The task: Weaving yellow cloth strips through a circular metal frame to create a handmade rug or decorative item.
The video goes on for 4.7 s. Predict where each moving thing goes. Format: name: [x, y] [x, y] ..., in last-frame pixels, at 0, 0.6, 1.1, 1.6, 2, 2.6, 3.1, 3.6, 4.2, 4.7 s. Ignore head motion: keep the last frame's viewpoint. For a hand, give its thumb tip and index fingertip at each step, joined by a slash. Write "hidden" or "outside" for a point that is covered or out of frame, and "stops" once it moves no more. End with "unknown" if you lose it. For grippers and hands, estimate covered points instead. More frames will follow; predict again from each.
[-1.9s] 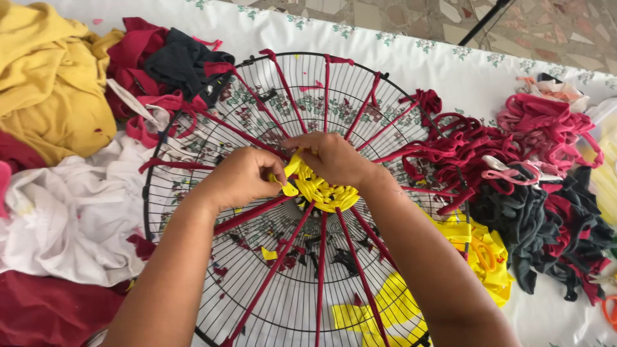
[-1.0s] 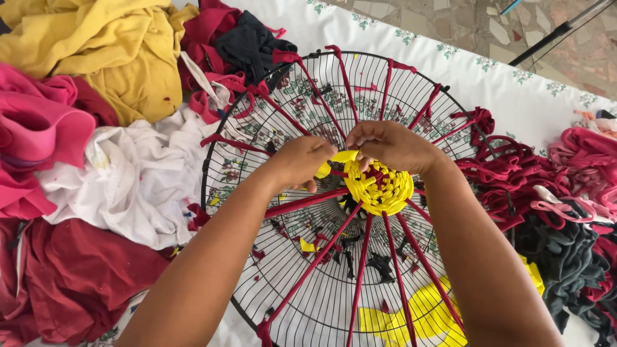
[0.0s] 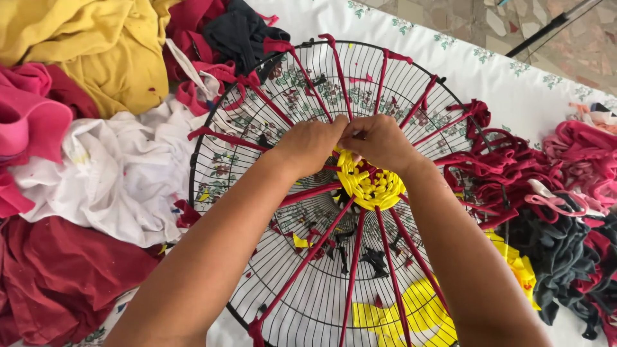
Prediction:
round black wire frame with red spokes and yellow woven center: [359, 189] [359, 189] [359, 189] [359, 189] [359, 189] [359, 189] [359, 189] [362, 176] [372, 176] [371, 178]
short yellow cloth strip end: [344, 154] [342, 148] [319, 154] [326, 173] [345, 167] [347, 183] [327, 190] [329, 193] [339, 188] [345, 159]
left hand: [323, 139]/[337, 119] [328, 149]/[330, 152] [289, 169]/[296, 167] [327, 184]/[329, 180] [344, 203]/[346, 204] [332, 146]/[328, 154] [323, 163]/[315, 154] [323, 168]/[318, 167] [335, 181]/[327, 143] [343, 178]/[342, 148]
right hand: [342, 146]/[339, 141] [346, 142]/[337, 132] [352, 143]/[345, 130] [349, 140]/[348, 137] [345, 144]/[349, 150] [342, 187]/[343, 173] [363, 159]/[358, 155] [332, 198]/[341, 190] [349, 188]/[339, 178] [351, 173]/[350, 156]

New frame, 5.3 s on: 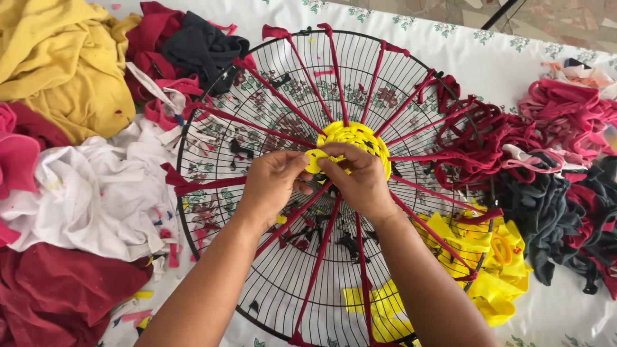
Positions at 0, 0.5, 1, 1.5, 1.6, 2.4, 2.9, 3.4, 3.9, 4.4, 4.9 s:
round black wire frame with red spokes and yellow woven center: [344, 169] [344, 166] [344, 159] [348, 159] [348, 159] [351, 157] [358, 149] stops
short yellow cloth strip end: [315, 160] [311, 164] [320, 165] [325, 163] [327, 161] [328, 159] [315, 153] [316, 153] [335, 157] [304, 174] [297, 163]
bunch of yellow cloth strips: [484, 262] [484, 262] [484, 262] [484, 262] [484, 262] [484, 262] [484, 262] [484, 262] [484, 262] [479, 252] [497, 247]
left hand: [306, 159]/[310, 160] [299, 154]/[307, 163] [315, 165]/[319, 164] [316, 170]/[320, 168] [322, 169]/[327, 168] [330, 165]/[327, 171] [304, 167]/[309, 166] [308, 170]/[313, 169] [342, 176]/[342, 181] [307, 209]/[306, 204] [296, 197]/[293, 197]
right hand: [320, 164]/[322, 152] [318, 166]/[311, 162] [321, 171]/[319, 163] [329, 171]/[329, 167] [331, 168]/[329, 166] [334, 169]/[330, 170] [437, 208]/[435, 204] [462, 219]/[459, 221] [408, 188]/[406, 184] [503, 236]/[498, 229] [505, 241]/[517, 223]

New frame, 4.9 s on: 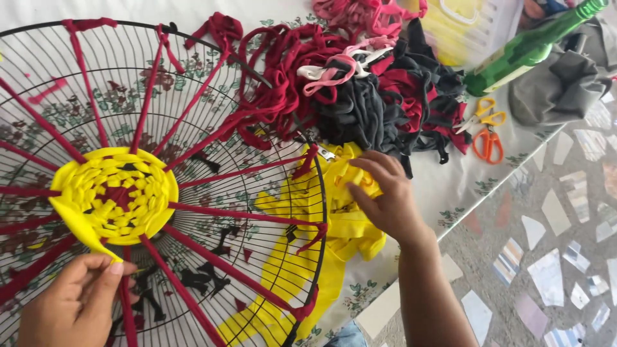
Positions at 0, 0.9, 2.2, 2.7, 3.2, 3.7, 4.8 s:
short yellow cloth strip end: [90, 236] [68, 246] [69, 253] [76, 250] [78, 254] [99, 246] [40, 235]
long yellow cloth strip: hidden hidden [322, 147] [309, 152] [318, 136] [270, 135] [199, 241]
bunch of yellow cloth strips: [337, 207] [337, 229] [319, 203] [283, 238] stops
left hand: [116, 274]/[116, 275] [99, 276]/[102, 274] [106, 276]/[106, 274] [114, 275]/[115, 271] [117, 280]/[119, 276] [142, 269]/[131, 267] [53, 278]/[41, 275]
right hand: [349, 188]/[352, 164] [295, 210]/[306, 148] [346, 178]/[351, 181] [295, 131]/[297, 120] [323, 131]/[327, 120] [270, 115]/[251, 111] [205, 143]/[180, 138]

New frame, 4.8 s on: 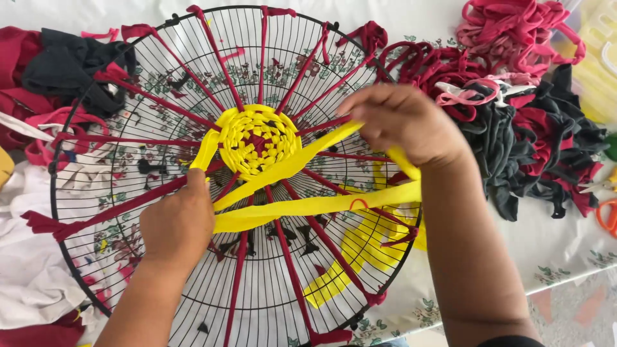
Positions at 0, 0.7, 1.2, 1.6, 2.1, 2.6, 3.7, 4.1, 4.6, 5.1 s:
short yellow cloth strip end: [205, 154] [207, 148] [210, 149] [229, 143] [238, 139] [233, 140] [237, 145] [240, 156] stops
long yellow cloth strip: [313, 198] [270, 208] [266, 208] [272, 215] [269, 215] [276, 214] [282, 207] [284, 209] [278, 214] [279, 216]
left hand: [204, 189]/[196, 184] [206, 168]/[202, 175] [221, 173]/[218, 176] [264, 159]/[256, 151] [272, 157]/[260, 141] [263, 150]/[256, 144] [265, 153]/[255, 150] [273, 162]/[263, 159] [268, 170]/[260, 168] [270, 172]/[260, 170]
right hand: [362, 114]/[344, 106] [307, 132]/[289, 129] [347, 118]/[339, 112] [319, 176]/[275, 148] [283, 152]/[280, 168] [269, 175]/[274, 145] [283, 153]/[287, 147] [275, 162]/[270, 158] [273, 177]/[268, 166] [278, 176]/[272, 165]

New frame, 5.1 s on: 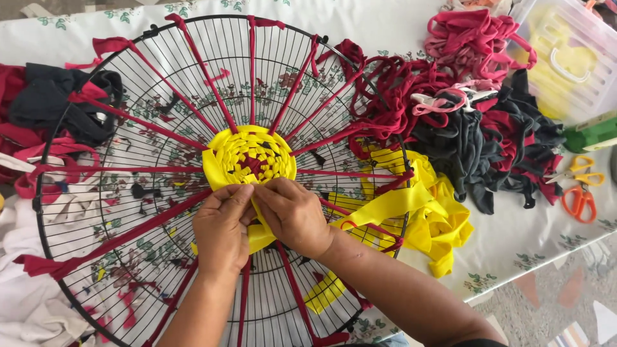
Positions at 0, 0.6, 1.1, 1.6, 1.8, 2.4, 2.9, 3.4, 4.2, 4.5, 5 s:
short yellow cloth strip end: [220, 176] [208, 170] [194, 159] [203, 160] [206, 160] [211, 168] [214, 168] [216, 168] [219, 167] [223, 168] [223, 170]
long yellow cloth strip: [262, 234] [260, 222] [264, 225] [272, 222] [274, 223] [274, 227] [275, 227] [275, 228] [284, 226] stops
large yellow-handled scissors: hidden hidden hidden hidden hidden hidden hidden hidden [434, 173] [426, 166] [373, 135]
bunch of yellow cloth strips: [421, 212] [421, 212] [421, 212] [410, 210] [408, 214] [409, 215] [413, 220] [416, 225] [425, 226] [420, 229] [422, 218]
left hand: [250, 190]/[240, 189] [239, 183]/[229, 178] [215, 176]/[204, 170] [223, 181]/[218, 176] [235, 182]/[225, 175] [245, 183]/[237, 177] [248, 184]/[242, 178] [251, 186]/[244, 179] [251, 190]/[247, 183] [260, 186]/[253, 180] [260, 188]/[254, 183]
right hand: [257, 196]/[251, 186] [287, 215]/[276, 207] [413, 167]/[411, 158] [422, 190]/[416, 177] [402, 197]/[411, 183] [419, 197]/[418, 194] [417, 201]/[423, 197] [410, 198]/[420, 187] [443, 175]/[425, 163] [419, 187]/[420, 134] [361, 147]/[358, 157]

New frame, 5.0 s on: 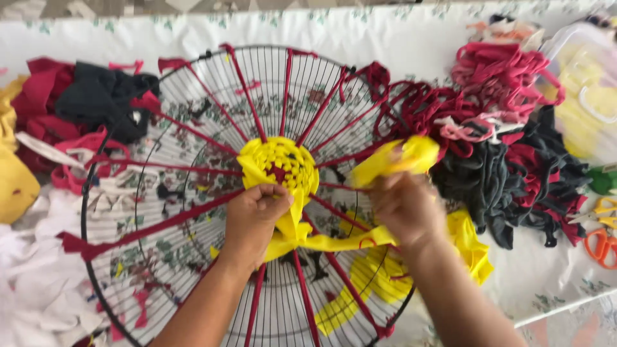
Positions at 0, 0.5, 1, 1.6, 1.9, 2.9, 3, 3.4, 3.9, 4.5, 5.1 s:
long yellow cloth strip: [308, 239] [307, 235] [307, 236] [308, 239] [305, 237] [297, 239] [296, 239] [297, 238] [296, 237] [286, 243] [285, 243]
large yellow-handled scissors: [405, 159] [354, 155] [401, 164] [376, 122] [366, 150] [336, 164] [335, 167] [332, 169] [338, 169] [326, 215] [330, 213]
bunch of yellow cloth strips: [455, 246] [450, 246] [419, 242] stops
right hand: [392, 169]/[389, 179] [318, 183]/[337, 194] [413, 180]/[405, 145] [394, 140]/[405, 149] [403, 152]/[393, 134] [296, 191]/[314, 170] [296, 192]/[313, 172] [301, 203]/[313, 179] [301, 199]/[316, 184] [318, 258]/[307, 199] [331, 254]/[319, 211]

